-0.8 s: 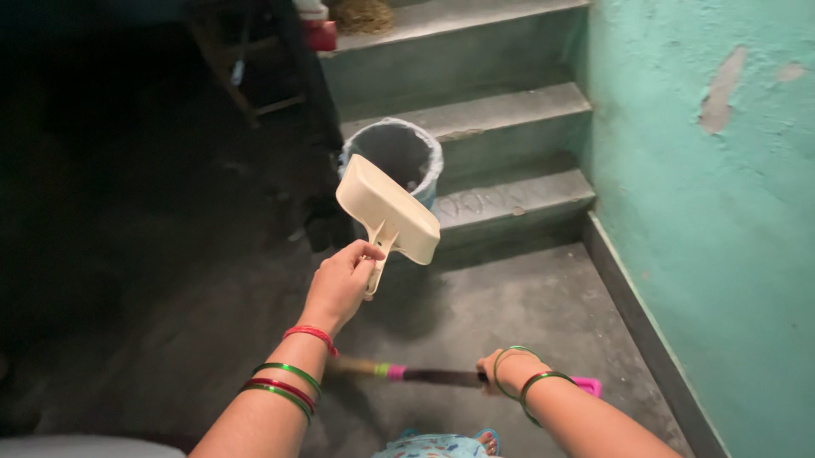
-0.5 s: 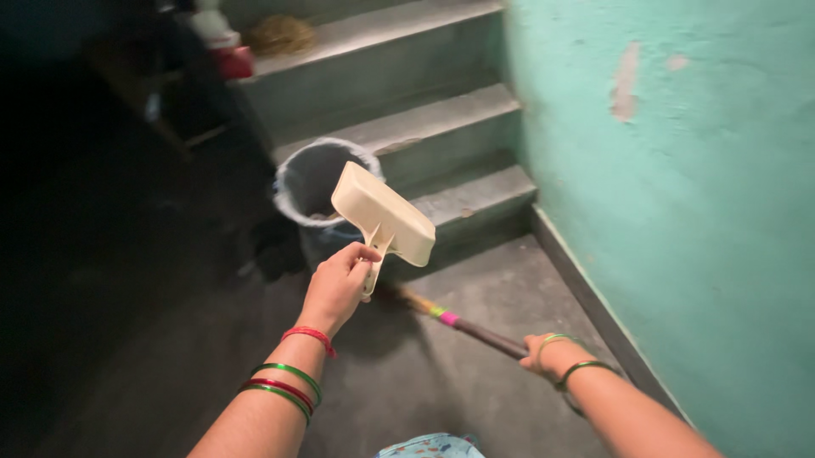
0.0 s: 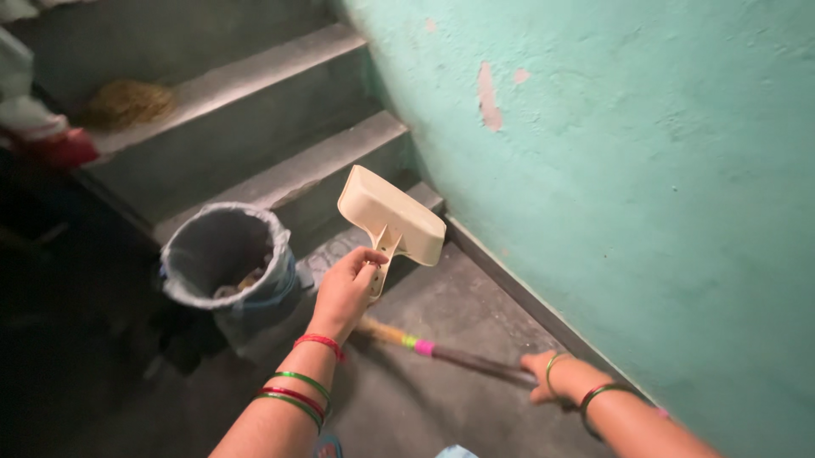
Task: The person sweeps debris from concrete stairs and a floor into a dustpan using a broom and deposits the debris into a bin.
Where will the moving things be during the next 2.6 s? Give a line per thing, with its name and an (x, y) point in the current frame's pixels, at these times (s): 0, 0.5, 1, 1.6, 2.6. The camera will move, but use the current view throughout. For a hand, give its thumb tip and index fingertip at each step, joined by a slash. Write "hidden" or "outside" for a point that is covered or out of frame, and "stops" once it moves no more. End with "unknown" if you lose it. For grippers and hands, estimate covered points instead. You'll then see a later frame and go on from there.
beige plastic dustpan: (391, 223) (385, 219) (414, 252) (416, 299) (298, 246)
grass broom with pink-tipped handle: (461, 359) (480, 360) outside outside (342, 363)
left hand: (371, 266)/(383, 261) (360, 248)/(373, 250) (388, 277)/(399, 282) (390, 326)/(405, 331) (270, 282)/(281, 280)
right hand: (538, 395)/(524, 369) (527, 434)/(542, 408) outside outside (351, 368)/(353, 359)

